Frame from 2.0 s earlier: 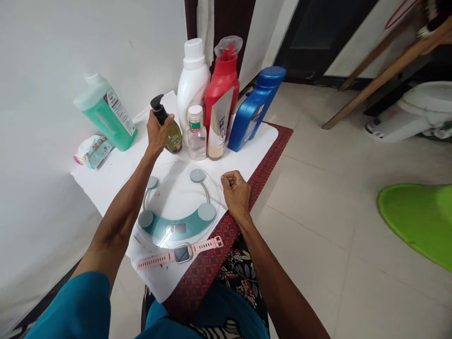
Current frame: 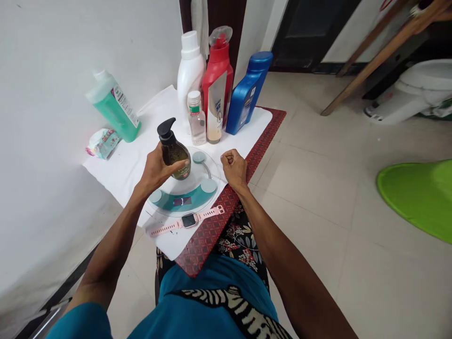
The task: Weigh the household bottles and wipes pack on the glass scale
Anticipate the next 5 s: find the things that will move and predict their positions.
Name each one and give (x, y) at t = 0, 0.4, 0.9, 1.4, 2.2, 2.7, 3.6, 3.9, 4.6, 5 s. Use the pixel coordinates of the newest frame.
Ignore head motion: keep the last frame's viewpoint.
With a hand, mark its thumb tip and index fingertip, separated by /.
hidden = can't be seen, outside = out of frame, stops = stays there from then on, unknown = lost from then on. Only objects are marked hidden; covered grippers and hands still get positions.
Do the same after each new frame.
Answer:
dark green pump bottle: (175, 156) (175, 156) (175, 156) (174, 157) (175, 119) (175, 97) stops
large jug of green liquid: (115, 108) (115, 108) (115, 108) (115, 108) (115, 108) (115, 108) (115, 108) (118, 107) (114, 135) (150, 142)
left hand: (189, 162)/(174, 149) (122, 164)/(134, 167) (128, 169)/(134, 175) (188, 171)/(175, 164) unknown

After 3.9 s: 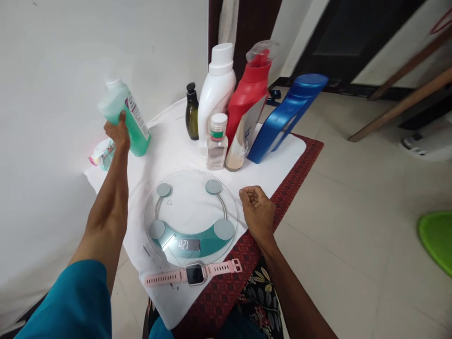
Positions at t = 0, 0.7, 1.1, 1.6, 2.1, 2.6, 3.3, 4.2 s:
large jug of green liquid: (127, 117) (112, 165) (157, 176) (162, 165) (161, 160) (161, 160) (153, 158) hidden
left hand: (123, 109)/(122, 120) (95, 182)/(84, 202) (150, 197)/(134, 216) (103, 225)/(139, 204) (96, 216)/(112, 220) (131, 227)/(140, 209) (147, 171)/(136, 196) unknown

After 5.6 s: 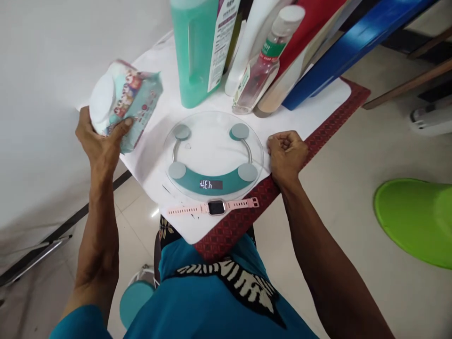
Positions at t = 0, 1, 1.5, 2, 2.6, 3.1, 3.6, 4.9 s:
pink and teal wipes pack: (126, 104) (220, 133) (220, 133) (220, 133) (229, 128) (169, 108) (186, 88) (314, 114)
left hand: (134, 120)/(108, 112) (145, 129)/(157, 133) (161, 131)/(160, 136) (170, 142)/(163, 124) (226, 155)/(212, 116) (187, 128)/(155, 101) (204, 118)/(159, 77) (272, 89)/(258, 54)
right hand: (269, 138)/(271, 141) (273, 142)/(275, 144) (275, 142)/(277, 145) (273, 143)/(274, 146) (270, 141)/(272, 144) (273, 137)/(271, 142) (276, 133)/(273, 141) (293, 126)/(324, 118)

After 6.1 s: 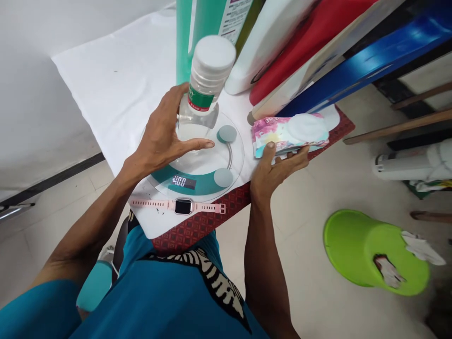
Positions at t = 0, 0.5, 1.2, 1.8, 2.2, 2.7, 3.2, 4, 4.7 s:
large jug of green liquid: (205, 24) (205, 24) (205, 24) (205, 24) (205, 24) outside outside (190, 60) (188, 63)
pink and teal wipes pack: hidden (290, 134) (294, 132) (296, 131) stops
small clear bottle with green label: (203, 94) (207, 97) (202, 108) outside outside outside stops
left hand: (214, 145)/(195, 91) (115, 122)/(112, 118) (209, 140)/(192, 104) (87, 26)/(49, 6) (90, 24)/outside outside/(191, 6) outside (206, 59)/(138, 110) (110, 105)/(115, 129)

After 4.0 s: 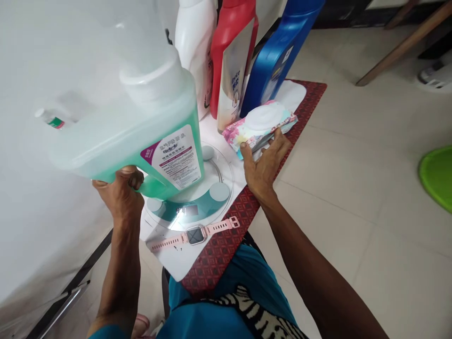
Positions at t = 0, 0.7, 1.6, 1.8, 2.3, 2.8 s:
large jug of green liquid: (145, 137) (153, 130) (163, 133) (173, 130) (87, 116) (86, 117)
left hand: (135, 148)/(119, 185) (113, 181)/(123, 194) (116, 183)/(131, 181) (127, 161)/(133, 186) (60, 116)/(78, 144) (97, 123)/(72, 124)

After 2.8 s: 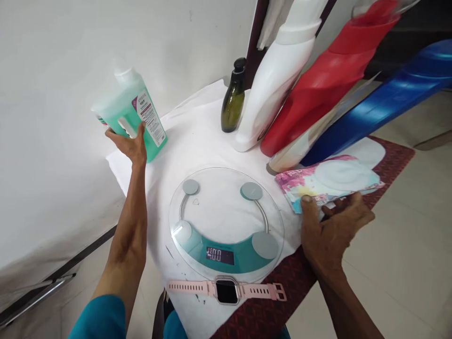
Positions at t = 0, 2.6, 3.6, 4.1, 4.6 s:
dark green pump bottle: (233, 102) (210, 179) (211, 176) (217, 180) (138, 151)
large jug of green liquid: (132, 116) (134, 102) stops
left hand: (142, 125)/(119, 121) (240, 205)/(221, 181) (154, 191)/(162, 191) (245, 204)/(216, 176) (162, 155)/(144, 151)

